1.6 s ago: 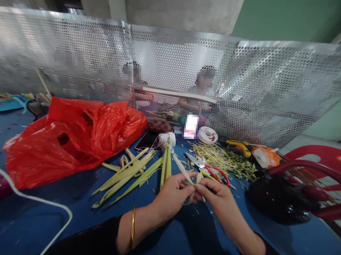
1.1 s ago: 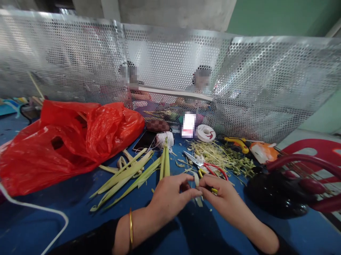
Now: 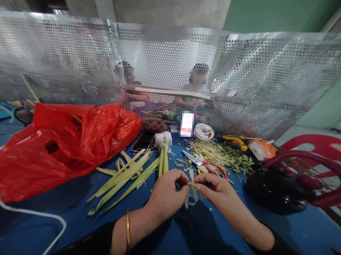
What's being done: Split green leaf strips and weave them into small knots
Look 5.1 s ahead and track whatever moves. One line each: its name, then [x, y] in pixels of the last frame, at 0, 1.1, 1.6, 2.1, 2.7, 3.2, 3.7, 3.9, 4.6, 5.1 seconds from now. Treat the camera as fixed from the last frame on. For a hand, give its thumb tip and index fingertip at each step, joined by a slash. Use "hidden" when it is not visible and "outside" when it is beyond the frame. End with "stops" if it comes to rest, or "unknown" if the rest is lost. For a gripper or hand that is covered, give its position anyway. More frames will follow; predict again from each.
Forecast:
pale green leaf strip knot: [191, 185] [189, 183] [192, 196] [179, 180] [187, 186] [190, 185] [191, 186] [192, 188] [188, 184] [194, 189]
left hand: [187, 186]/[190, 187] [194, 180]/[194, 182] [200, 199]/[199, 204] [184, 173]/[187, 176] [191, 179]/[191, 182] [189, 178]/[190, 181] [191, 185]/[190, 181] [193, 188]/[191, 183] [189, 186]/[189, 180] [201, 188]/[197, 189]
right hand: [193, 183]/[193, 187] [198, 181]/[197, 185] [192, 192]/[193, 199] [187, 210]/[180, 202] [197, 194]/[192, 196] [195, 178]/[197, 187] [196, 179]/[199, 184] [195, 180]/[197, 185] [199, 202]/[188, 203] [198, 184]/[199, 191]

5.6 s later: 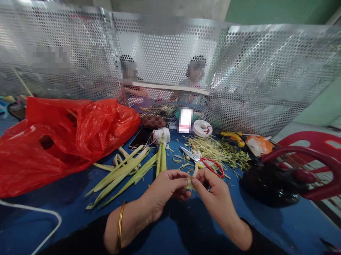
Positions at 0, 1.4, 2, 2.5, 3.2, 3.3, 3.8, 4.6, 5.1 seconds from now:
pale green leaf strip knot: [190, 183] [186, 179] [189, 181] [186, 176] [188, 179] [188, 179] [188, 178] [192, 186] [200, 206]
left hand: [192, 180]/[192, 179] [190, 181]/[187, 175] [193, 186]/[195, 184] [190, 179]/[190, 177] [192, 184]/[194, 182] [192, 183]/[193, 182] [193, 181]/[185, 176] [190, 188]/[192, 190] [202, 217]/[200, 214]
right hand: [192, 177]/[195, 186] [190, 183]/[190, 178] [188, 175]/[195, 185] [195, 175]/[197, 180] [198, 172]/[197, 178] [198, 171]/[196, 172] [195, 181]/[198, 190] [193, 178]/[193, 185] [198, 168]/[199, 178]

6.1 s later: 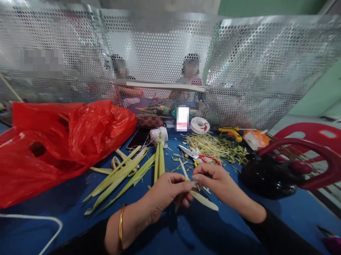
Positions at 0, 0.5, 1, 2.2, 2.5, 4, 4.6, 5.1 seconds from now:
pale green leaf strip knot: [191, 186] [188, 180] [184, 172] [185, 175] [186, 177] [187, 179] [190, 186] [195, 199]
left hand: [198, 184]/[194, 191] [193, 176]/[189, 184] [195, 176]/[190, 175] [195, 178]/[188, 174] [192, 177]/[188, 179] [195, 180]/[187, 182] [198, 186]/[192, 194] [205, 204]/[200, 210]
right hand: [192, 176]/[195, 181] [208, 164]/[204, 162] [185, 185]/[189, 197] [194, 173]/[194, 176] [198, 176]/[197, 180] [196, 177]/[196, 185] [195, 176]/[191, 175] [189, 180]/[194, 187]

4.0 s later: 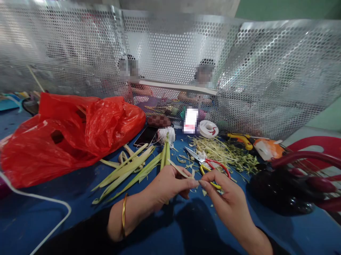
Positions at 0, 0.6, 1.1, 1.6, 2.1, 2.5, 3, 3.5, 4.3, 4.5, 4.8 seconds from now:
pale green leaf strip knot: [194, 181] [196, 188] [201, 202] [193, 180] [197, 188] [202, 191] [197, 176] [194, 173] [191, 171] [191, 174] [193, 177]
left hand: [203, 182]/[193, 184] [206, 189]/[198, 197] [212, 209]/[205, 214] [197, 172]/[199, 185] [207, 186]/[202, 196] [211, 190]/[205, 200] [202, 177]/[204, 182] [202, 176]/[201, 174] [199, 172]/[194, 170] [202, 177]/[196, 175] [204, 177]/[196, 180]
right hand: [203, 180]/[203, 188] [202, 179]/[198, 177] [196, 182]/[201, 189] [212, 169]/[210, 178] [197, 176]/[201, 188] [198, 174]/[201, 184] [227, 162]/[224, 159] [192, 187]/[192, 193] [203, 185]/[200, 182] [202, 181]/[200, 176] [204, 185]/[202, 194]

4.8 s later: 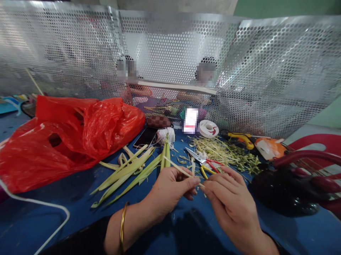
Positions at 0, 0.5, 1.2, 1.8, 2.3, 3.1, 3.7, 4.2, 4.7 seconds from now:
pale green leaf strip knot: [194, 179] [192, 178] [192, 179] [211, 202] [192, 190] [193, 189] [196, 196] [192, 197] [189, 197]
left hand: [205, 179]/[197, 182] [202, 176]/[195, 180] [199, 176]/[194, 179] [222, 204]/[218, 200] [196, 188]/[193, 184] [190, 184]/[196, 188] [197, 190]/[198, 191] [196, 191]/[194, 190] [194, 188]/[192, 191]
right hand: [205, 187]/[203, 196] [207, 186]/[205, 195] [203, 186]/[198, 192] [226, 204]/[216, 203] [225, 198]/[217, 202] [222, 202]/[217, 206] [221, 199]/[215, 205] [211, 203]/[207, 211] unknown

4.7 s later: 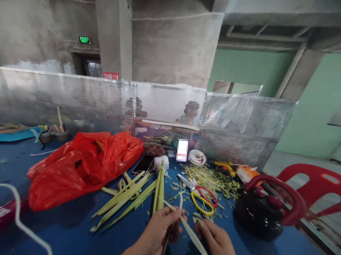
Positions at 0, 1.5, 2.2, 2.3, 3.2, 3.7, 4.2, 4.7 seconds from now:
pale green leaf strip knot: [181, 215] [192, 192] [188, 187] [188, 187] [190, 190] [186, 184] [186, 188] [194, 200]
left hand: [184, 206]/[183, 211] [194, 188]/[195, 198] [189, 185]/[190, 188] [189, 185]/[189, 188] [193, 187]/[193, 192] [186, 180]/[188, 184] [190, 185]/[190, 187] [197, 202]/[196, 201]

